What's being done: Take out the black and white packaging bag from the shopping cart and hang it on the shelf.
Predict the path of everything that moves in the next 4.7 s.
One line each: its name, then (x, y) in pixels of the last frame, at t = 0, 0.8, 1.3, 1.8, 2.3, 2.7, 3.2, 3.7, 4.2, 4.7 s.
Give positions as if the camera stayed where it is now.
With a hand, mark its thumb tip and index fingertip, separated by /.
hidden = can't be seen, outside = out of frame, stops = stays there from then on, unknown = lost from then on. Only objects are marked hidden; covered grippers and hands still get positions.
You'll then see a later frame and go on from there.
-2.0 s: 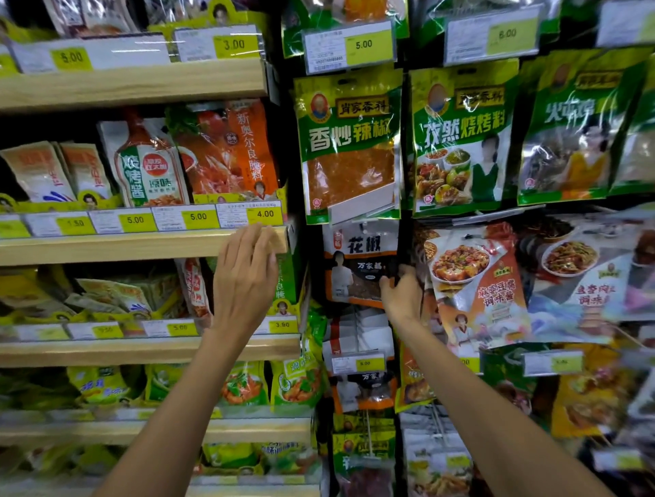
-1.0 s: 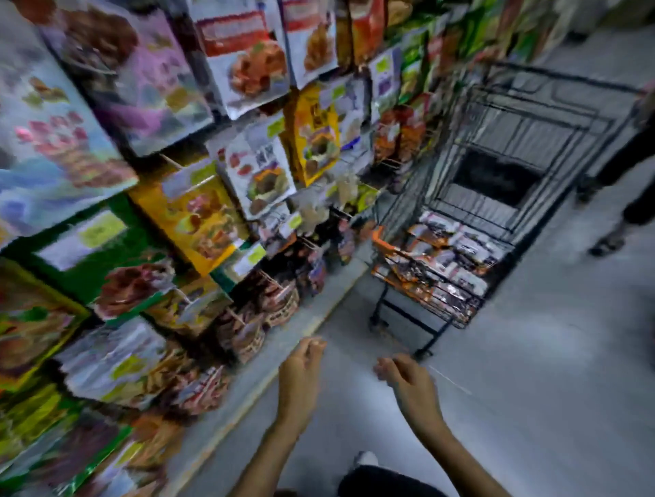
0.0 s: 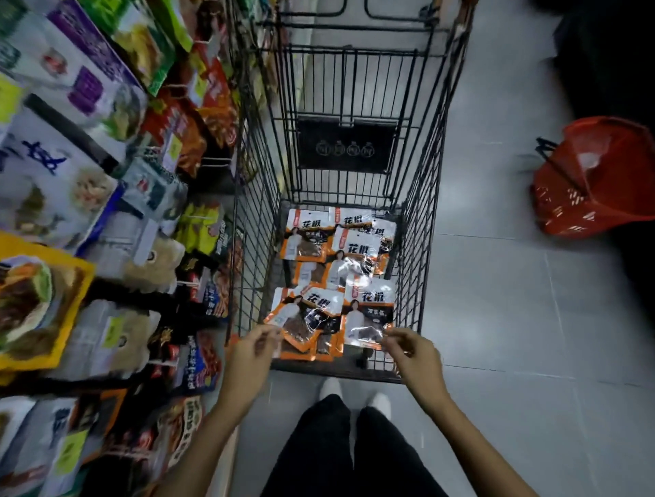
black and white peppercorn bag: (306, 314) (314, 316) (308, 312) (314, 305) (283, 277) (93, 384) hidden hidden hidden hidden
black and white peppercorn bag: (368, 310) (367, 309) (364, 309) (363, 306) (357, 264) (260, 271) hidden hidden hidden hidden
left hand: (276, 333)/(283, 330) (306, 314)/(287, 301) (307, 315)/(282, 310) (309, 311)/(301, 300) (276, 281)/(268, 274) (83, 392)/(31, 379) unknown
right hand: (385, 340)/(381, 335) (360, 327)/(385, 316) (360, 321)/(390, 321) (360, 312)/(364, 311) (353, 269)/(359, 271) (271, 281)/(278, 279) unknown

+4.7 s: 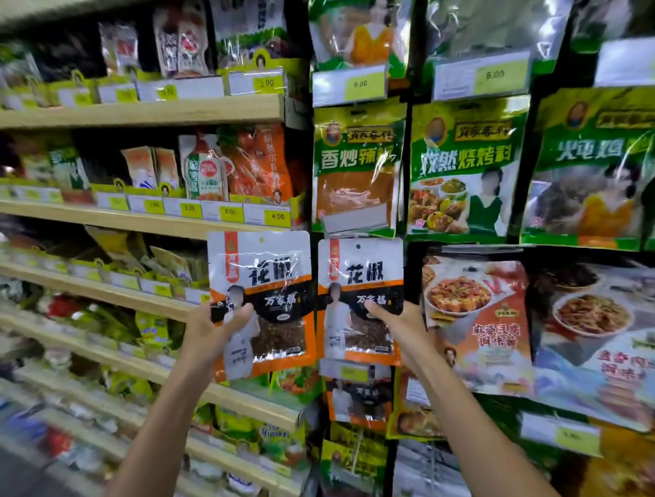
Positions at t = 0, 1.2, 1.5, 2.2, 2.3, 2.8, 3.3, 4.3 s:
black and white peppercorn bag: (263, 302) (286, 295) (328, 307) (361, 305) (362, 301) (368, 289) (370, 279) hidden
black and white peppercorn bag: (360, 300) (374, 280) hidden hidden hidden hidden hidden hidden
left hand: (252, 305)/(244, 307) (275, 303)/(272, 286) (314, 307)/(312, 300) (281, 238)/(280, 226) (280, 238)/(279, 226) (279, 240)/(278, 224) (277, 242)/(277, 223) outside
right hand: (363, 299)/(368, 292) (383, 299)/(395, 296) (341, 312)/(345, 305) (376, 306)/(377, 308) (375, 300)/(380, 301) (377, 280)/(399, 285) (382, 287)/(399, 292) outside

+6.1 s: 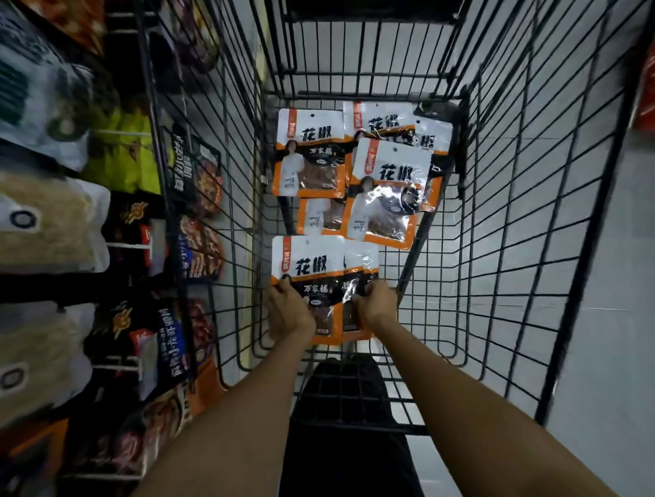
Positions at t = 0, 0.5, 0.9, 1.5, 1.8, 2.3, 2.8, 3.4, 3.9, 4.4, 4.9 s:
black and white peppercorn bag: (309, 287) (336, 284) (340, 287) (313, 250) (167, 252) hidden hidden hidden hidden hidden hidden
black and white peppercorn bag: (357, 289) (390, 290) (397, 289) (438, 257) (535, 188) hidden hidden hidden hidden hidden hidden
left hand: (290, 291)/(278, 280) (332, 299)/(296, 279) (338, 300)/(319, 289) (316, 256)/(296, 242) (202, 257)/(160, 204) unknown
right hand: (354, 296)/(360, 296) (399, 294)/(410, 302) (390, 300)/(398, 301) (429, 263)/(440, 271) (502, 196)/(517, 224) unknown

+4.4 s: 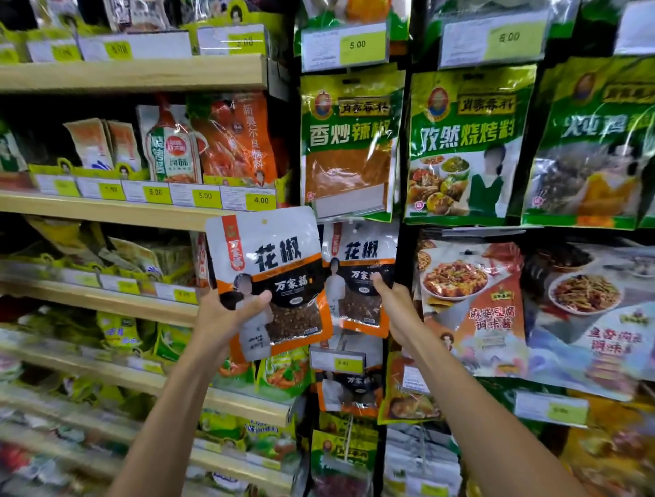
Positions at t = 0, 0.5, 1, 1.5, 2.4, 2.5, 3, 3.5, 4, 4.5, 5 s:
black and white peppercorn bag: (270, 282) (308, 293) (352, 294) (354, 282) (360, 254) stops
black and white peppercorn bag: (359, 275) (378, 255) (378, 255) hidden hidden hidden hidden hidden hidden hidden hidden
left hand: (269, 293)/(229, 307) (303, 307)/(265, 316) (266, 222)/(264, 210) (264, 223)/(266, 209) (286, 267)/(290, 250) (317, 302)/(318, 289) outside outside outside outside outside
right hand: (373, 268)/(382, 273) (347, 287)/(344, 286) (377, 288)/(369, 293) (377, 271)/(371, 286) (389, 301)/(395, 295) (408, 333)/(402, 331) outside unknown

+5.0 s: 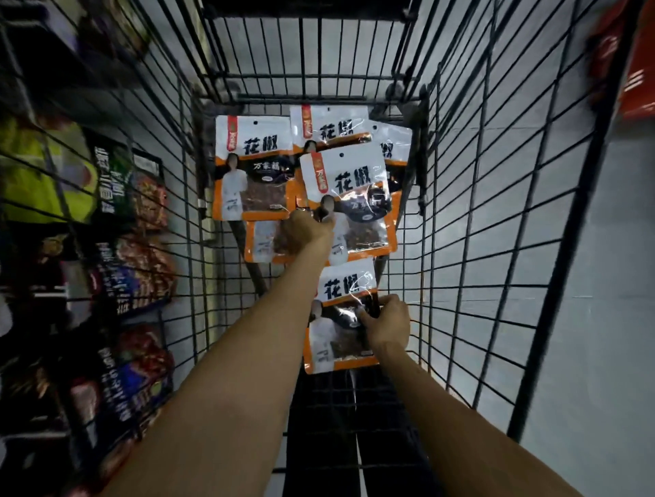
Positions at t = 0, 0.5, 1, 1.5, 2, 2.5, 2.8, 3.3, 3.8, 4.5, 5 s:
black and white peppercorn bag: (350, 200) (277, 219) (212, 225) hidden hidden hidden hidden hidden hidden hidden hidden
black and white peppercorn bag: (343, 316) (352, 314) (375, 291) hidden hidden hidden hidden hidden hidden hidden hidden
left hand: (334, 213)/(318, 217) (278, 237)/(264, 223) (208, 247)/(202, 229) unknown
right hand: (357, 307)/(375, 303) (363, 314)/(377, 312) (377, 290)/(377, 287) (431, 402)/(470, 384) unknown

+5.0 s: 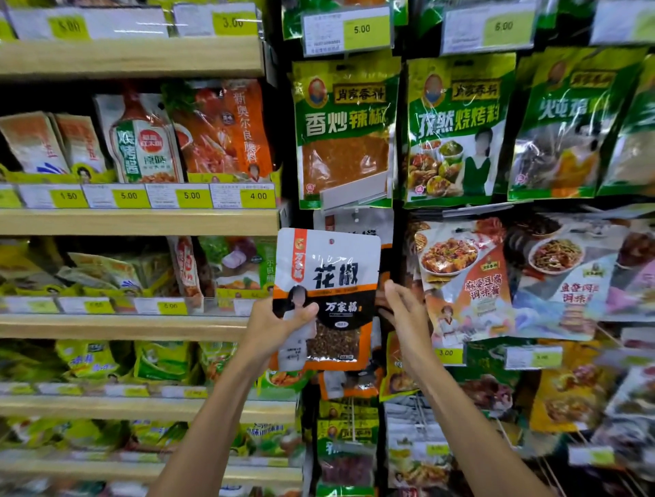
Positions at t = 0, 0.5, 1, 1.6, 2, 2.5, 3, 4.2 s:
black and white peppercorn bag: (325, 299) (364, 288) (354, 271) (350, 265) (352, 255) (354, 256) hidden hidden
left hand: (317, 304)/(286, 316) (261, 224)/(258, 212) (260, 222)/(256, 207) (260, 222)/(257, 206) (260, 227)/(258, 207) (371, 320)/(373, 311) outside outside
right hand: (382, 285)/(374, 288) (384, 277)/(381, 277) (370, 262)/(370, 266) (367, 254)/(368, 260) (367, 246)/(382, 259) (450, 343)/(445, 340) outside outside

